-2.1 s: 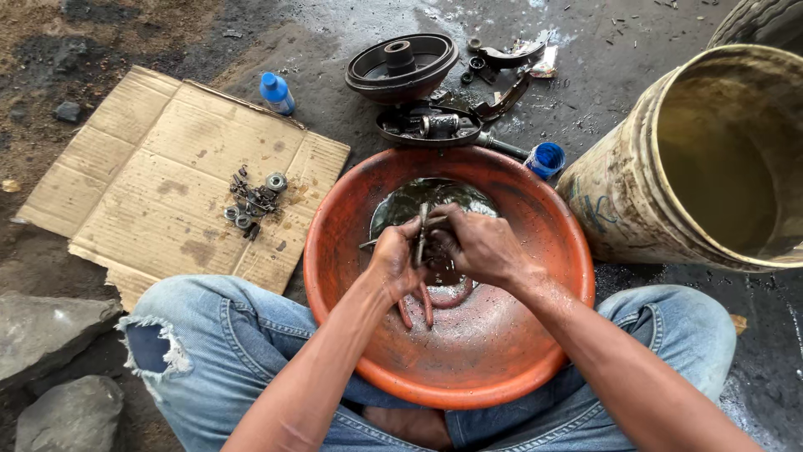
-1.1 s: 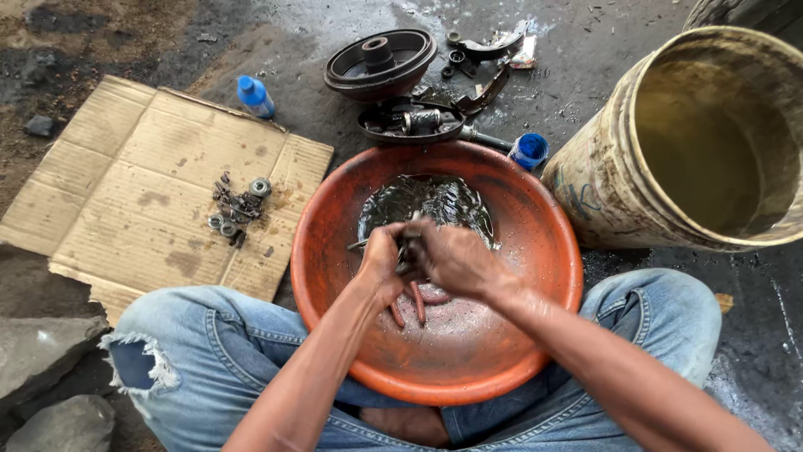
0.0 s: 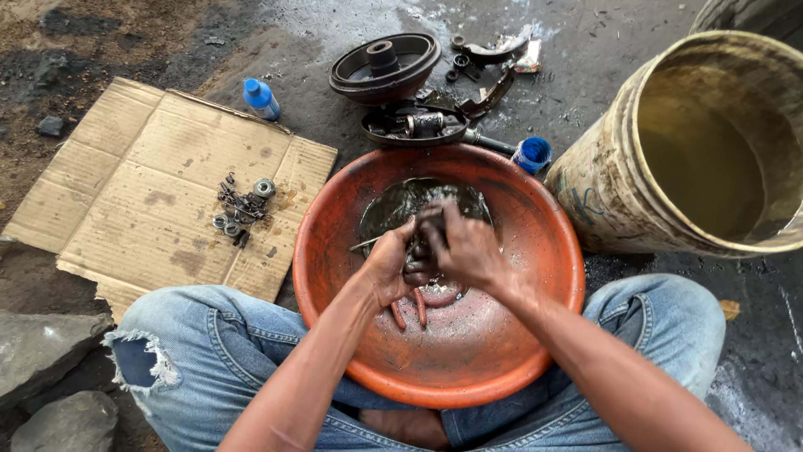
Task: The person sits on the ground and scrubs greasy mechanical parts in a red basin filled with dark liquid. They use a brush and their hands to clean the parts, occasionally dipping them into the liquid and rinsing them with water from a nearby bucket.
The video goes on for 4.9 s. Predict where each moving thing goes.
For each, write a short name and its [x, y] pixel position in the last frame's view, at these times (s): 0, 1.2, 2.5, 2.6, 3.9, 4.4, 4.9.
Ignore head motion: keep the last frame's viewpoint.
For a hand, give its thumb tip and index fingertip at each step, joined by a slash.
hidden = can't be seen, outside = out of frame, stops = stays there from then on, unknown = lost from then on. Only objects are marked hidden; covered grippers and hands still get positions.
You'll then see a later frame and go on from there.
flat metal brake strut bar: [415, 235] [414, 224] [426, 227] stops
small scrub brush: [432, 222] [428, 226] [450, 206] [454, 203] [438, 219] [480, 206] [447, 213]
left hand: [414, 215]/[425, 236] [408, 215]/[433, 223] [429, 243]/[434, 210] [429, 241]/[433, 208] [418, 233]/[435, 215] [421, 227]/[436, 211] [422, 235]/[425, 214]
right hand: [431, 224]/[437, 211] [426, 245]/[429, 236] [444, 205]/[453, 198] [448, 203]/[458, 197] [436, 228]/[437, 211] [483, 205]/[496, 192] [444, 218]/[451, 214]

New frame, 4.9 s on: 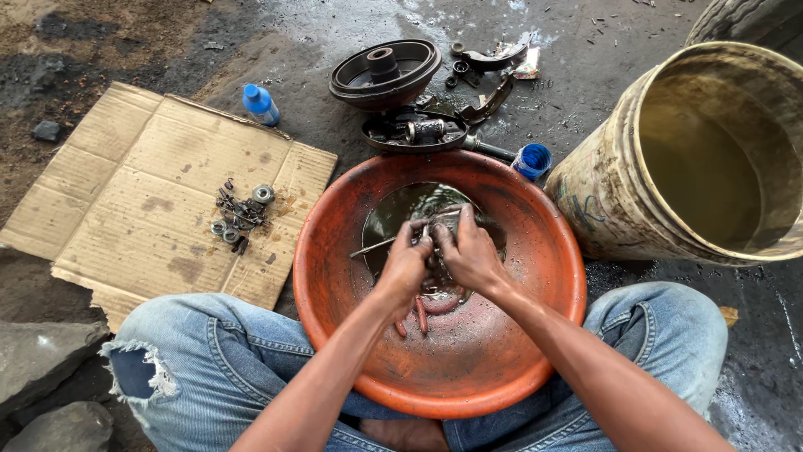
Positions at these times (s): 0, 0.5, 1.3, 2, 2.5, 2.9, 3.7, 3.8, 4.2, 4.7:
flat metal brake strut bar: [425, 236] [432, 239] [427, 239] [420, 234] [408, 245] [413, 246] [400, 227] [403, 229] [404, 234] [412, 224]
small scrub brush: [447, 220] [463, 211] [453, 222] [452, 209] [464, 238] [436, 223] hidden hidden hidden hidden
blue cut-off plastic bottle cup: [531, 162] [531, 162] [531, 162] [531, 162] [531, 162] [531, 162] [532, 171] [531, 168] [532, 151] [464, 263]
left hand: [422, 243]/[425, 221] [432, 242]/[441, 236] [428, 240]/[435, 233] [412, 225]/[430, 225] [402, 216]/[416, 222] [403, 223]/[416, 223] [397, 214]/[417, 217] [398, 215]/[429, 222] [406, 224]/[424, 230] [416, 226]/[423, 221]
right hand: [444, 225]/[451, 221] [459, 212]/[465, 214] [443, 226]/[455, 213] [446, 212]/[454, 206] [478, 250]/[480, 228] [436, 230]/[441, 213] [521, 195]/[531, 176] [523, 192]/[537, 170] [543, 155]/[543, 159] [476, 221]/[449, 208]

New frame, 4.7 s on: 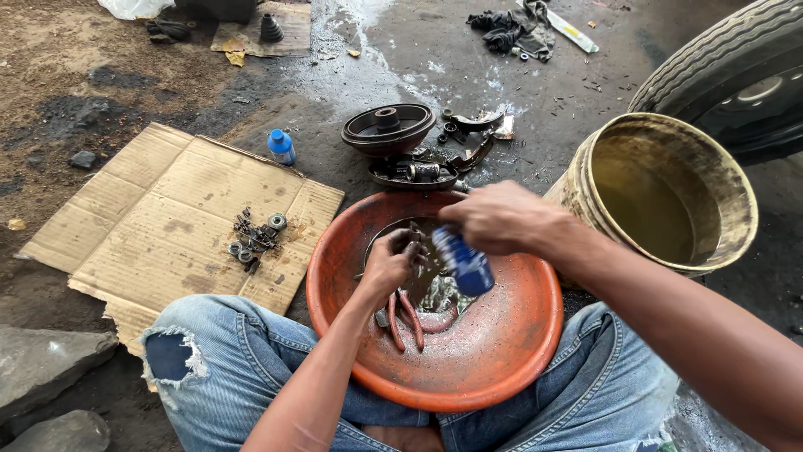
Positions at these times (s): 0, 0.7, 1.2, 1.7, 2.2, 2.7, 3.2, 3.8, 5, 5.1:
flat metal brake strut bar: [415, 242] [409, 239] [406, 243] [409, 238] [406, 236] [388, 225] [251, 221] hidden [271, 249] [271, 249]
blue cut-off plastic bottle cup: [464, 261] [453, 276] [461, 272] [486, 236] [521, 186] [521, 201] [521, 215] stops
left hand: [419, 244]/[425, 241] [419, 245]/[424, 240] [416, 255]/[421, 241] [406, 256]/[410, 232] [407, 259]/[410, 249] [397, 248]/[392, 249] [265, 236]/[255, 237] [339, 209]/[336, 203] [376, 246]/[376, 244] [355, 230]/[349, 229]
right hand: [474, 229]/[451, 221] [443, 269]/[454, 257] [421, 262]/[452, 250] [474, 228]/[492, 223] [524, 197]/[529, 197] [515, 210]/[522, 207] [436, 306]/[424, 306] [439, 261]/[433, 250] [439, 280]/[446, 261] [431, 278]/[430, 245]

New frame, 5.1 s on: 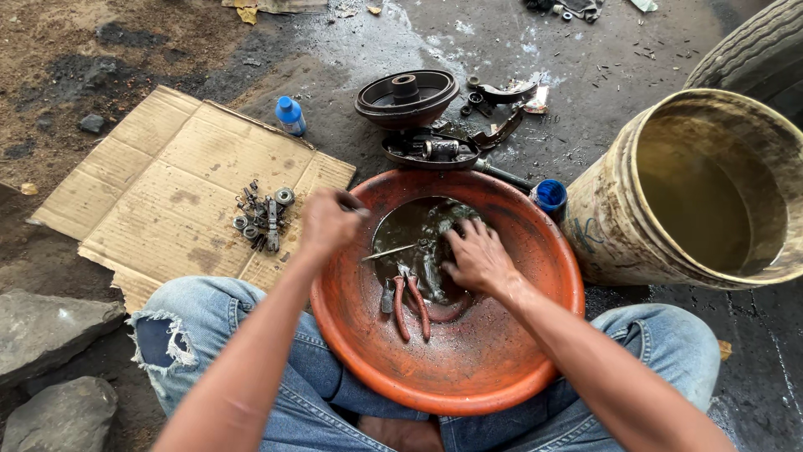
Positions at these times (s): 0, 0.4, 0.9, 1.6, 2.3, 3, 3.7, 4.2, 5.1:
small scrub brush: hidden hidden [479, 306] [489, 339] [487, 327] [487, 321] [487, 321] [487, 321] [474, 295]
black brake backing plate with wheel cylinder: [430, 151] [430, 151] [430, 151] [430, 151] [430, 151] [437, 154] [456, 159] [456, 271] [409, 227]
red-handled pliers: [410, 303] [410, 303] [410, 303] [405, 348] [421, 339] [436, 315] stops
left hand: [365, 213]/[360, 211] [249, 213]/[231, 202] [438, 273]/[433, 247] [417, 329]/[404, 310] [401, 314]/[412, 295] [416, 252]/[413, 242] [403, 241]/[401, 234] [427, 243]/[421, 215] [392, 220]/[388, 199]
right hand: [446, 266]/[447, 230] [450, 260]/[434, 233] [467, 267]/[453, 237] [476, 319]/[481, 309] [463, 307]/[462, 295] [462, 164]/[454, 178] [486, 160]/[483, 157] [462, 221]/[443, 212] [487, 296]/[480, 295]

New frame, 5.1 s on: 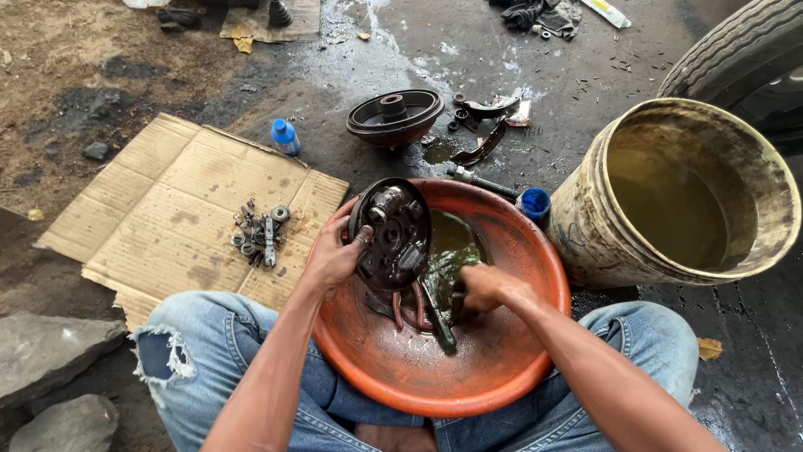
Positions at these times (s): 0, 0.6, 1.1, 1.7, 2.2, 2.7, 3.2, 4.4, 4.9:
small scrub brush: [459, 299] [456, 278] [422, 242] [403, 249] [457, 262] [443, 223] [442, 223] [432, 237] [456, 259]
black brake backing plate with wheel cylinder: [390, 234] [410, 236] [414, 267] [421, 274] [400, 255] [417, 231] [424, 232] [425, 227] [417, 226]
left hand: [375, 228]/[371, 208] [395, 240]/[386, 222] [393, 281]/[385, 281] [399, 291]/[395, 299] [368, 262]/[368, 239] [397, 261]/[405, 239] [402, 256]/[416, 205] [433, 249]/[409, 208] [426, 249]/[401, 208]
right hand: [472, 300]/[466, 299] [464, 282]/[462, 275] [421, 251]/[427, 250] [404, 259]/[411, 243] [466, 261]/[469, 252] [439, 227]/[437, 211] [448, 241]/[433, 216] [438, 241]/[431, 225] [461, 269]/[459, 253]

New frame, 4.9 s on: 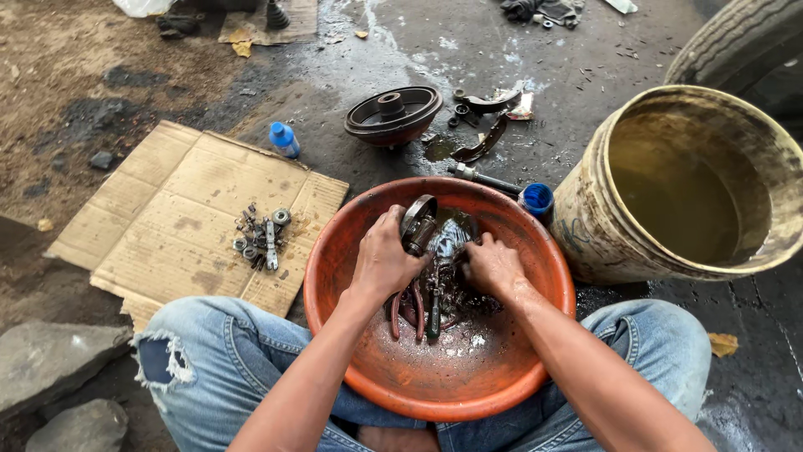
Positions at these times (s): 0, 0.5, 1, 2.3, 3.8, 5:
small scrub brush: [465, 257] [443, 229] [430, 239] [456, 259] [435, 236] [458, 267]
left hand: [430, 250]/[403, 208] [423, 248]/[412, 205] [412, 241]/[399, 201] [436, 248]/[409, 200] [441, 255]/[420, 207] [425, 253]/[406, 207]
right hand: [471, 267]/[469, 250] [446, 226]/[452, 220] [432, 241]/[435, 228] [467, 264]/[455, 248] [462, 234]/[440, 225] [468, 272]/[466, 248]

